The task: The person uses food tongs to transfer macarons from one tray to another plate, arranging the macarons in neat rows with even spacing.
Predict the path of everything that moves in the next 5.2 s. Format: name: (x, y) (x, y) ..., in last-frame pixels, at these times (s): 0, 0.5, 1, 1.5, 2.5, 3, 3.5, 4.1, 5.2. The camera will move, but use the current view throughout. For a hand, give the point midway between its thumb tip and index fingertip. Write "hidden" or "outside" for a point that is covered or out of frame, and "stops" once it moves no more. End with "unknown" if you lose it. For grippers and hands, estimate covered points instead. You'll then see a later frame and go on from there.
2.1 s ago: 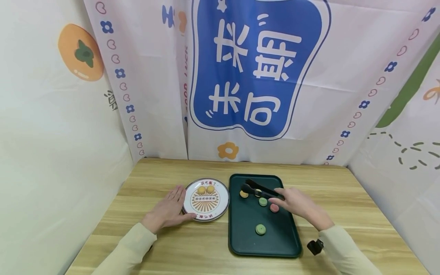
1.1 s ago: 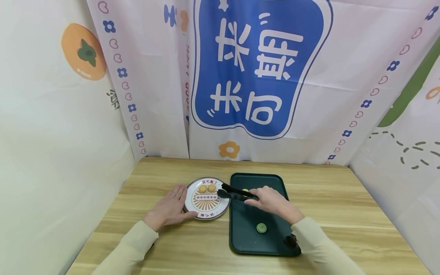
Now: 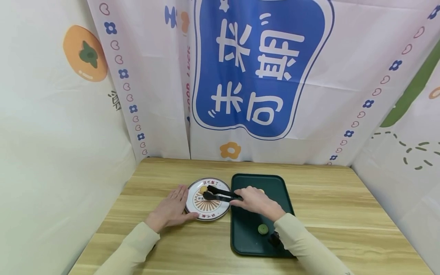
black food tongs: (223, 195) (223, 194) (228, 190) (235, 190) (248, 192) (255, 192) (259, 193) stops
right hand: (226, 199) (226, 197) (232, 196) (238, 196) (251, 197) (257, 197) (261, 199) (264, 201) (263, 197)

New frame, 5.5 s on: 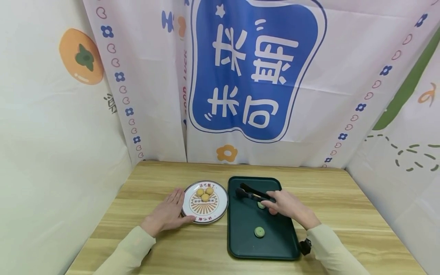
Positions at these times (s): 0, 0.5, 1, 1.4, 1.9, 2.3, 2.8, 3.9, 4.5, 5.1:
black food tongs: (256, 194) (254, 193) (248, 193) (242, 195) (237, 195) (233, 196) (230, 198) (233, 196) (241, 195) (246, 195)
yellow macaron: (241, 191) (239, 188) hidden hidden hidden (218, 193) (215, 196) stops
right hand: (258, 197) (256, 196) (249, 197) (244, 199) (239, 198) (235, 200) (232, 201) (236, 201) (244, 200) (248, 200)

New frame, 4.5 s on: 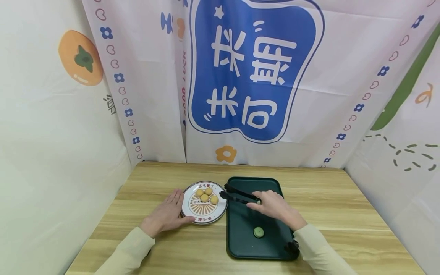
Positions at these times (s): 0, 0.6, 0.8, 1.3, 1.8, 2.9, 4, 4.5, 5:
black food tongs: (240, 196) (245, 196) (249, 196) (255, 196) (263, 196) (270, 196) (269, 198) (266, 197) (263, 196)
right hand: (243, 200) (248, 200) (249, 201) (257, 203) (265, 203) (273, 204) (269, 203) (268, 202) (265, 206)

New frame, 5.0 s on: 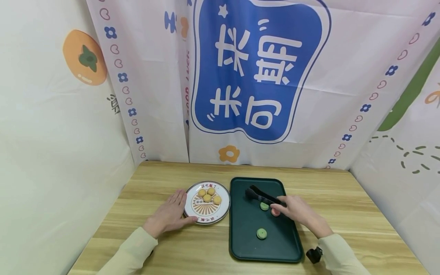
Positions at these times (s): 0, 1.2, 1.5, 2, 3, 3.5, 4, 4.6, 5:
black food tongs: (266, 197) (248, 195) (243, 195) (234, 197) (216, 202) (212, 202) stops
right hand: (268, 207) (249, 200) (245, 200) (237, 203) (220, 208) (218, 210) (218, 209) (217, 206) (216, 205)

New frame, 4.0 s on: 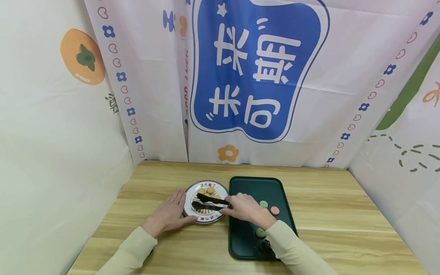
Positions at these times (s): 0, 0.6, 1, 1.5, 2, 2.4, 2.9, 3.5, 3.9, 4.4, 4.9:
black food tongs: (211, 202) (210, 202) (210, 202) (219, 197) (232, 197) (241, 199) (249, 200) (260, 201) (268, 204) (276, 206) (279, 207)
right hand: (218, 209) (217, 206) (215, 205) (223, 200) (236, 202) (244, 204) (252, 206) (263, 207) (271, 209) (277, 212) (280, 212)

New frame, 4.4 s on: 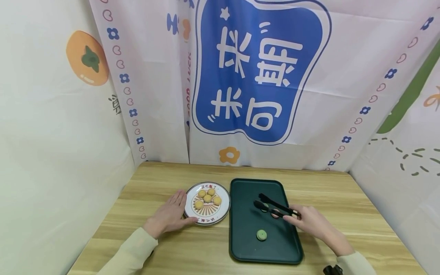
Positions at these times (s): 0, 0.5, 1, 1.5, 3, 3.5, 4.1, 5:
black food tongs: (277, 208) (280, 209) (280, 211) (280, 211) (267, 205) (259, 204) (250, 204) (237, 206)
green macaron: (264, 206) (264, 206) (264, 206) (263, 205) (251, 199) (244, 199) (233, 199) (221, 201)
right hand: (278, 214) (281, 214) (282, 218) (281, 218) (269, 210) (261, 209) (252, 209) (240, 210)

